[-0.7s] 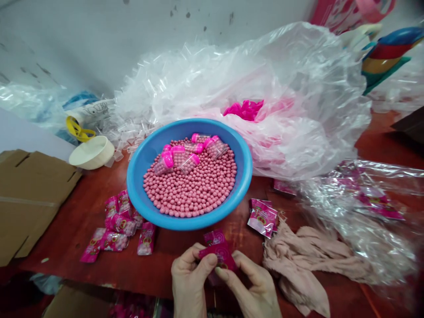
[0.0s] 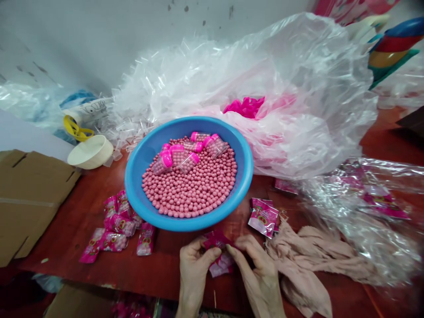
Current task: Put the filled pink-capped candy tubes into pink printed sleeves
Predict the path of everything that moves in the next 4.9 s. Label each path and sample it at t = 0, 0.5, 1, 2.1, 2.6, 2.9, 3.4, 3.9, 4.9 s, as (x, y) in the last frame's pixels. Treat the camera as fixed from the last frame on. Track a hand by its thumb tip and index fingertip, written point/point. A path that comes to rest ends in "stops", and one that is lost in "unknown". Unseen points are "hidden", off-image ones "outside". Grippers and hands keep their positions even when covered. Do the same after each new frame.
pink printed sleeve: (217, 243) (226, 236) (232, 234) (229, 297) (146, 191) (169, 152) (186, 179) (154, 174) (163, 174)
left hand: (221, 249)/(219, 244) (212, 241)/(208, 228) (216, 239)/(217, 226) (239, 297)/(235, 302) (141, 184)/(145, 184) (164, 134)/(167, 133) (192, 172)/(189, 172) (153, 166)/(151, 165) (155, 167)/(159, 157)
right hand: (234, 244)/(233, 248) (241, 243)/(234, 234) (250, 243)/(243, 241) unknown

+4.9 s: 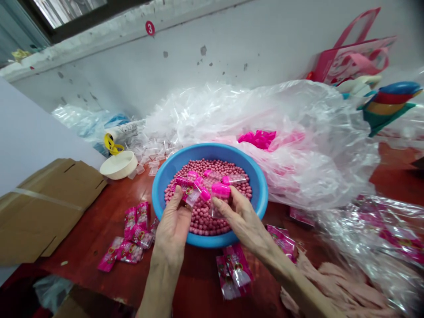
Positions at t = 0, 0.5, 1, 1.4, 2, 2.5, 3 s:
pink printed sleeve: (188, 191) (202, 198) (202, 199) (210, 200) (219, 206) (229, 219) (236, 221)
pink-capped candy tube: (219, 200) (234, 206) (236, 217) (230, 227) (236, 229) (243, 240) (247, 240)
left hand: (182, 184)/(186, 176) (201, 194)/(197, 198) (200, 192)/(199, 190) (208, 193)/(206, 196) (230, 209)/(220, 204) (240, 227)/(232, 217) (242, 229)/(242, 220)
right hand: (215, 197)/(213, 197) (208, 214)/(219, 205) (232, 205)/(228, 220) (227, 215)/(222, 233) (227, 222)/(225, 238) (234, 239)/(226, 221) (241, 243)/(221, 237)

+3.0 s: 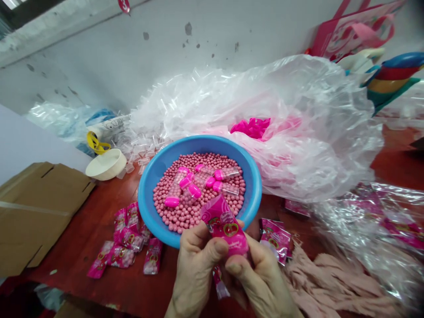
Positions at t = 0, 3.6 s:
left hand: (228, 236)/(231, 222) (139, 236)/(113, 230)
right hand: (226, 254)/(208, 242) (311, 300)/(310, 278)

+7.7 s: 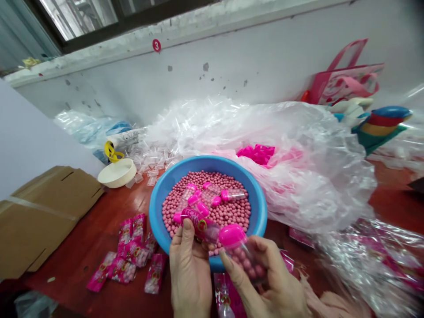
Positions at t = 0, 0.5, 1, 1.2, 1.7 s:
pink printed sleeve: (200, 224) (204, 226) (211, 225) (214, 229) (216, 228)
pink-capped candy tube: (241, 252) (232, 252) (238, 260) stops
left hand: (191, 217)/(193, 219) (193, 217)/(197, 220) (224, 231)/(214, 229) (228, 235)/(217, 233) (228, 237)/(227, 232)
right hand: (226, 253)/(240, 245) (218, 255)/(229, 245) (224, 258)/(227, 258) (226, 265)/(224, 268) (224, 261)/(217, 254)

